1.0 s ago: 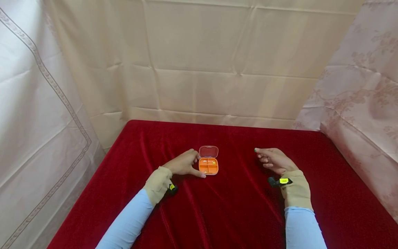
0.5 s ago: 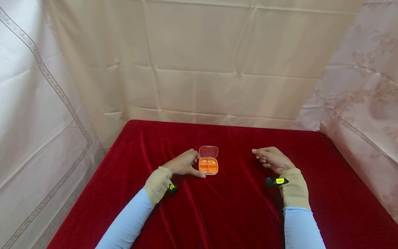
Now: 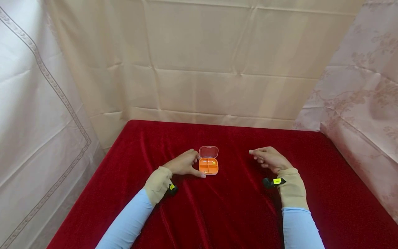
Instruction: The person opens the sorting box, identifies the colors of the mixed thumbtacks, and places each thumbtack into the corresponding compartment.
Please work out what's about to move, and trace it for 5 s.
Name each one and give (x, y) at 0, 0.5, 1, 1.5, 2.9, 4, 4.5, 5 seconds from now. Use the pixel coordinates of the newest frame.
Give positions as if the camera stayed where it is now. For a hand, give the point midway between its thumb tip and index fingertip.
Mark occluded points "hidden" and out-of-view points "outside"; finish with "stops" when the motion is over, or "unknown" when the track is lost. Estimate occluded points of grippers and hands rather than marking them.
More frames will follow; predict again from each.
small thumbtack: (249, 152) (246, 153) (242, 153) (238, 154) (232, 157) (223, 161) (219, 164) (215, 166)
right hand: (251, 155) (248, 156) (244, 156) (240, 157) (234, 158) (225, 162) (221, 166) (217, 167)

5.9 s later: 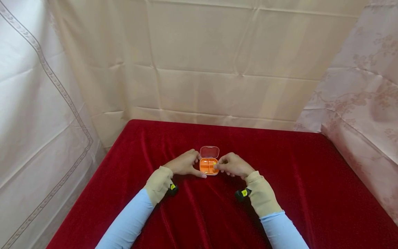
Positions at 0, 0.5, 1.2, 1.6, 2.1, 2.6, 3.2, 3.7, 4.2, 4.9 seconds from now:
right hand: (217, 168) (216, 170) (219, 157) (219, 148) (217, 149) (217, 150) (217, 152) (217, 155) (217, 157) (217, 160)

